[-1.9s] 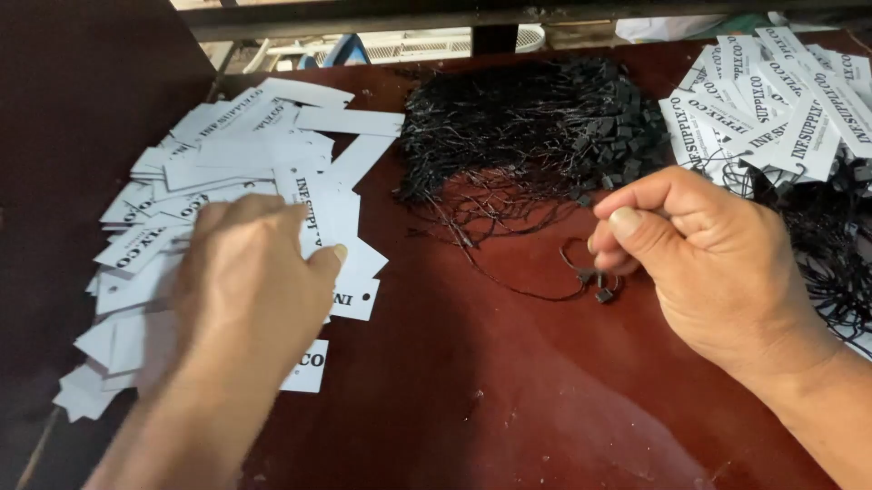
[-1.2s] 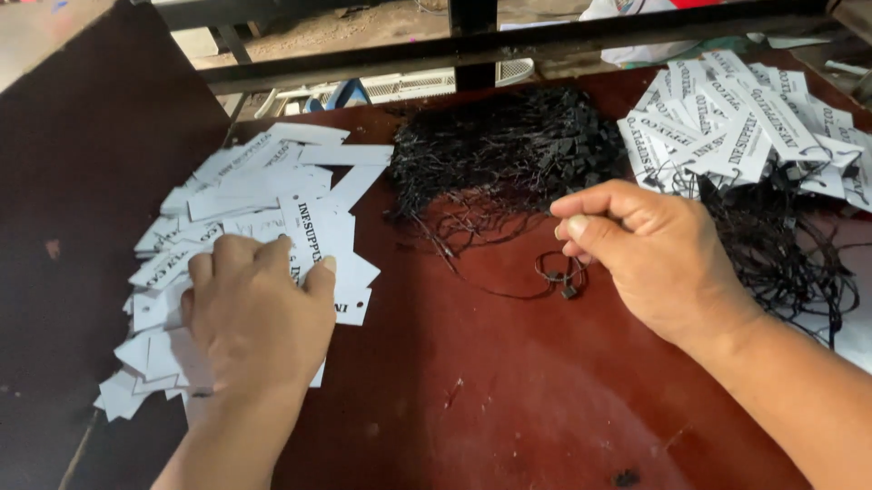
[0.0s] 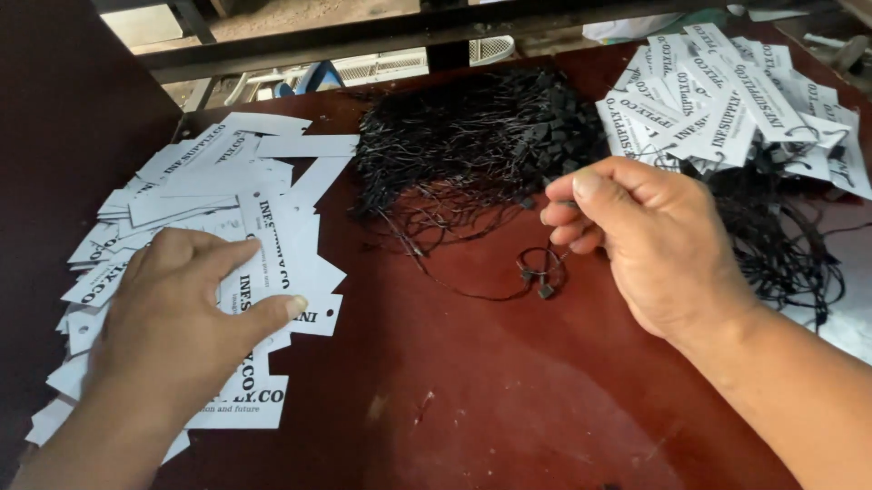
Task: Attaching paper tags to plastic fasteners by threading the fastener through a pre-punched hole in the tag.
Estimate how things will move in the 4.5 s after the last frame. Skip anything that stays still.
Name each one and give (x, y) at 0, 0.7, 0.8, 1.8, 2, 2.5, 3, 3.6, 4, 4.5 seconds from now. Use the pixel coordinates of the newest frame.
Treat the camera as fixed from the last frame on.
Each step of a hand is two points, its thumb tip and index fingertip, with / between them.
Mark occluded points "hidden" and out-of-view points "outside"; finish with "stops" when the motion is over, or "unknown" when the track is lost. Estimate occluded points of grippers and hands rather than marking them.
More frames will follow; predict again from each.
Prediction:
white printed paper tag: (248, 316) (243, 339) (245, 353) (260, 341) (259, 314) (393, 216) (484, 276) (525, 298) (540, 292) (556, 299)
black string fastener: (546, 267) (546, 265) (546, 264) (546, 264) (546, 263) (545, 263) (544, 246) (520, 237) stops
left hand: (290, 298)/(254, 249) (277, 275)/(225, 269) (277, 268)/(251, 266) (263, 287)/(204, 297) (226, 260)/(195, 291) (375, 262)/(368, 242) (453, 260)/(465, 236) (515, 229)/(495, 253) (513, 242)/(538, 224) (501, 240)/(534, 244)
right hand: (577, 183)/(550, 196) (556, 205)/(545, 207) (561, 206)/(545, 205) (557, 194)/(545, 197) (557, 197)/(541, 194) (553, 204)/(540, 196) (559, 191)/(562, 197) (526, 236)/(532, 238) (529, 227)/(536, 234) (531, 232)/(536, 242)

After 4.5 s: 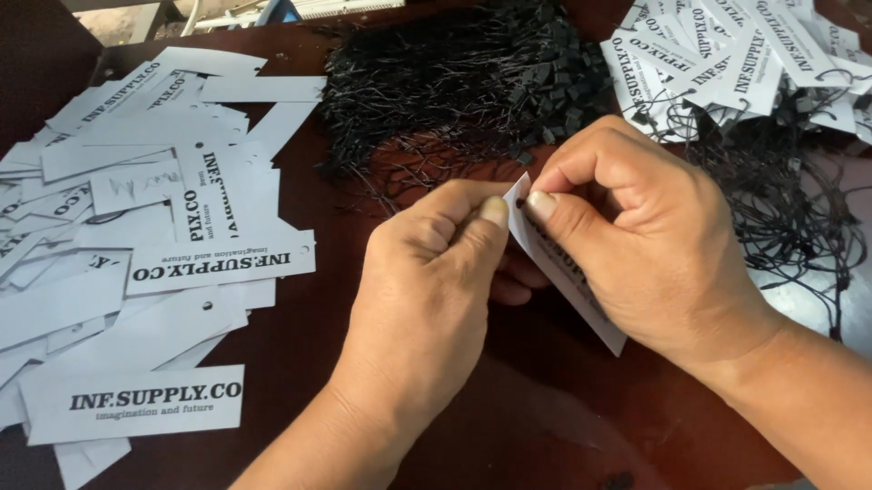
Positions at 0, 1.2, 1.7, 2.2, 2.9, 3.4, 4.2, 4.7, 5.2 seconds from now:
white printed paper tag: (568, 272) (666, 215) (730, 91) (681, 145) (798, 49) (827, 2) (781, 43) stops
black string fastener: (522, 204) (534, 167) (613, 140) (601, 191) (701, 188) (839, 190) hidden hidden hidden
left hand: (505, 202)/(542, 206) (447, 185)/(462, 209) (480, 197)/(489, 227) (494, 213)/(495, 238) (556, 285)/(544, 299) (579, 301)/(554, 304) (570, 286)/(535, 302) (560, 285)/(527, 299) (535, 255)/(516, 260)
right hand: (537, 193)/(544, 205) (653, 162)/(587, 107) (748, 61)/(764, 21) (697, 154)/(693, 133) (823, 99)/(827, 68) (863, 59)/outside (583, 158)/(568, 137) (534, 202)/(519, 154) (541, 197)/(534, 178)

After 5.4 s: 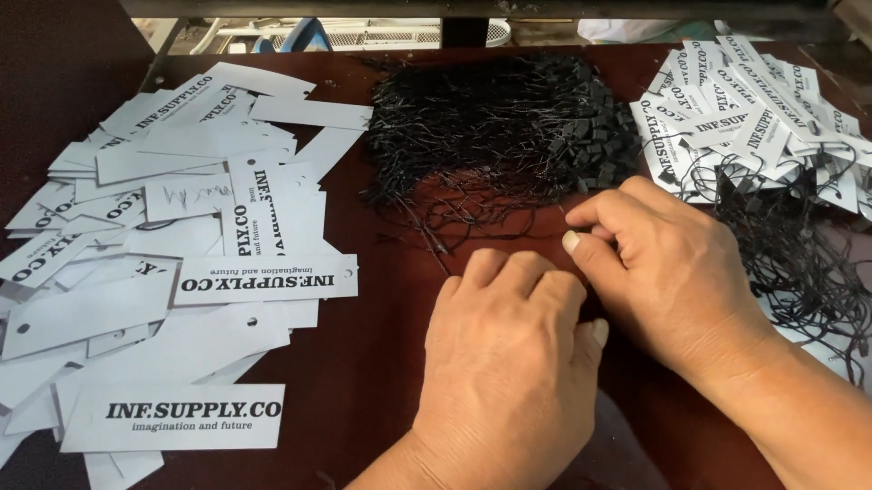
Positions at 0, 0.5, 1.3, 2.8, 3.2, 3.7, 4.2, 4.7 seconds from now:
black string fastener: hidden (548, 236) (586, 189) (534, 268) (551, 272) (619, 260) (582, 280) (581, 285)
left hand: (594, 323)/(566, 322) (550, 263)/(539, 223) (435, 209)/(450, 226) (534, 250)/(534, 207) (547, 254)/(560, 234) (362, 204)/(373, 164) (360, 258)/(330, 278) (361, 259)/(320, 205)
right hand: (578, 239)/(578, 234) (578, 230)/(599, 246) (758, 157)/(771, 138) (537, 290)/(544, 276) (554, 279)/(548, 284) (650, 203)/(660, 208) (631, 219)/(636, 212) (606, 232)/(610, 235)

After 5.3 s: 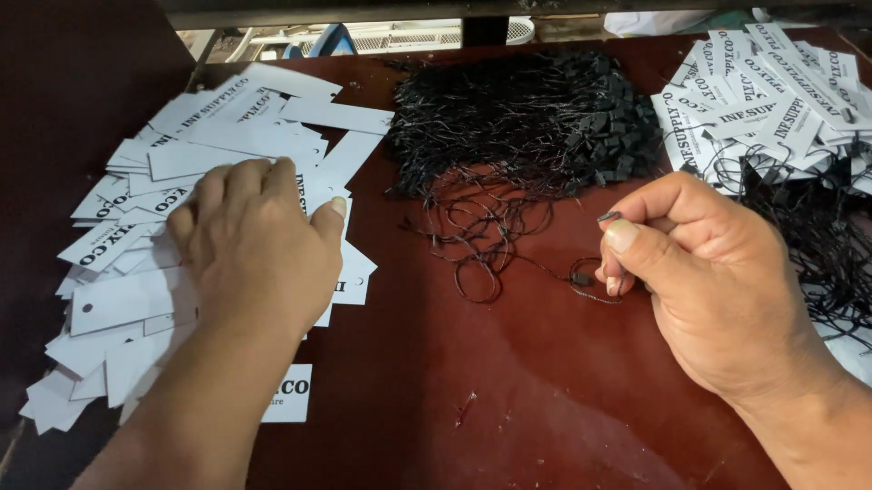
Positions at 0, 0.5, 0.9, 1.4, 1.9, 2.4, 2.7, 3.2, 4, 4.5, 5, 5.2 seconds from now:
white printed paper tag: (302, 191) (283, 177) (336, 149) (311, 83) (547, 238) (586, 248) (593, 340) (594, 362) (569, 346) (553, 336) (546, 340) (545, 341)
black string fastener: (591, 272) (589, 277) (588, 278) (587, 279) (583, 271) (598, 240) (607, 245) hidden hidden (582, 252) (579, 252) (575, 256)
left hand: (334, 204)/(286, 174) (300, 206)/(253, 152) (342, 183)/(308, 111) (321, 138)/(297, 82) (540, 253)/(576, 231) (566, 290)/(613, 245) (570, 257)/(595, 258) (570, 259)/(563, 277) (601, 264)/(574, 282) (549, 241)/(576, 250) (545, 239)/(581, 273) (548, 239)/(582, 274)
right hand: (609, 229)/(612, 239) (605, 233)/(606, 245) (602, 235)/(605, 247) (600, 238)/(601, 249) (600, 243)/(606, 254) (604, 240)/(594, 249) (597, 252)/(589, 266) (606, 273)/(583, 274) (605, 273)/(594, 285) (599, 255)/(600, 276) (592, 254)/(593, 272) (589, 260)/(587, 278)

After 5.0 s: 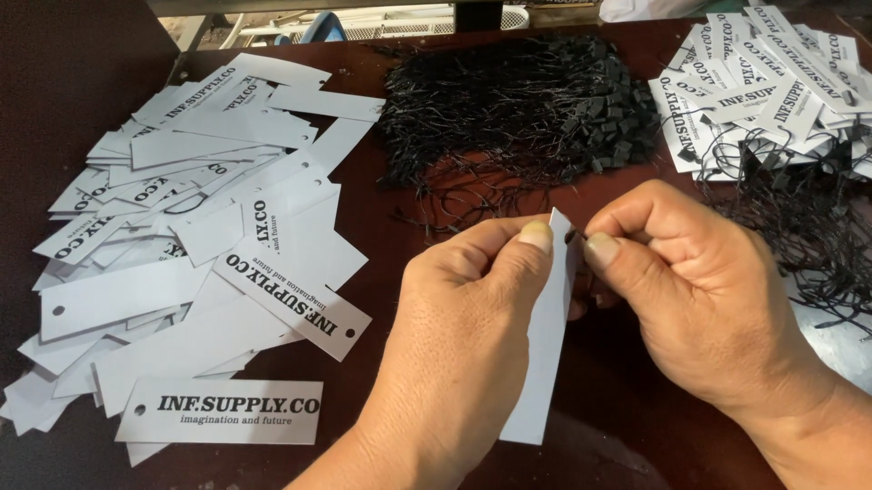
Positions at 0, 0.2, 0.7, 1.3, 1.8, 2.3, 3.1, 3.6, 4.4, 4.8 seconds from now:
white printed paper tag: (544, 329) (542, 330) (554, 334) (649, 366) (631, 350) (618, 275) (803, 174) (847, 226) (849, 159) outside
black string fastener: (576, 240) (572, 244) (576, 236) hidden hidden (588, 218) (731, 205) (703, 248) (765, 228) hidden
left hand: (541, 225)/(579, 260) (544, 225)/(580, 261) (548, 232)/(582, 259) (563, 243)/(547, 260) (578, 241)/(552, 251) (539, 263)/(524, 281) (543, 325)/(546, 339) (590, 329)/(570, 356) (596, 331)/(570, 347) (586, 335)/(559, 344)
right hand: (590, 241)/(591, 259) (586, 247)/(585, 266) (583, 246)/(580, 259) (644, 269)/(573, 281) (603, 265)/(571, 267) (628, 221)/(613, 210) (833, 133)/outside (837, 177)/(818, 157) (861, 105)/(805, 118) (685, 197)/(668, 197)

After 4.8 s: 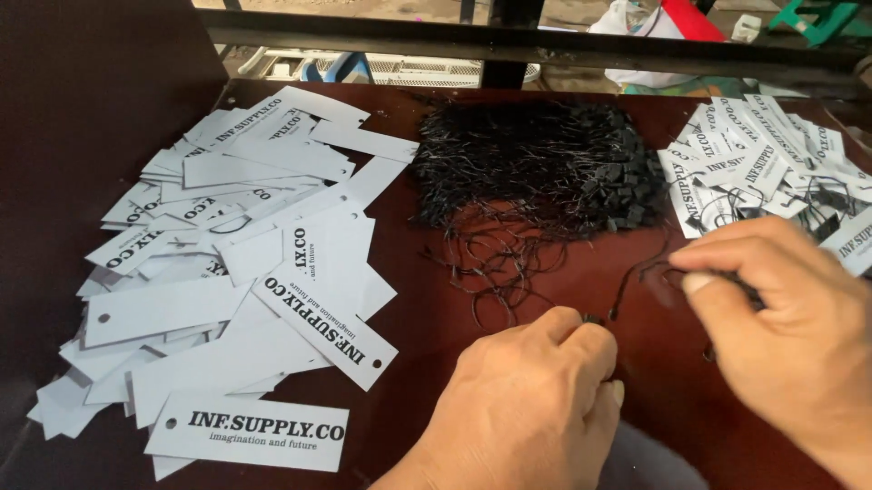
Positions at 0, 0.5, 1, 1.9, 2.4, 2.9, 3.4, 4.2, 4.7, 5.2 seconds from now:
black string fastener: (589, 318) (589, 318) (589, 318) (589, 318) (589, 318) (572, 301) (614, 254) (606, 282) (606, 294) (591, 320)
left hand: (604, 382)/(580, 388) (602, 377)/(580, 385) (602, 375)/(583, 383) (546, 309)/(540, 323) (459, 300)/(458, 309) (543, 322)/(547, 259) (482, 256)/(486, 262) (576, 295)/(565, 243) (605, 318)/(597, 247) (373, 220)/(331, 186)
right hand: (698, 262)/(682, 260) (713, 275)/(700, 254) (705, 277)/(703, 261) (708, 279)/(698, 251) (596, 333)/(584, 303) (600, 306)/(615, 319) (720, 253)/(728, 250) (594, 336)/(599, 297) (593, 340)/(607, 358) (621, 302)/(623, 305)

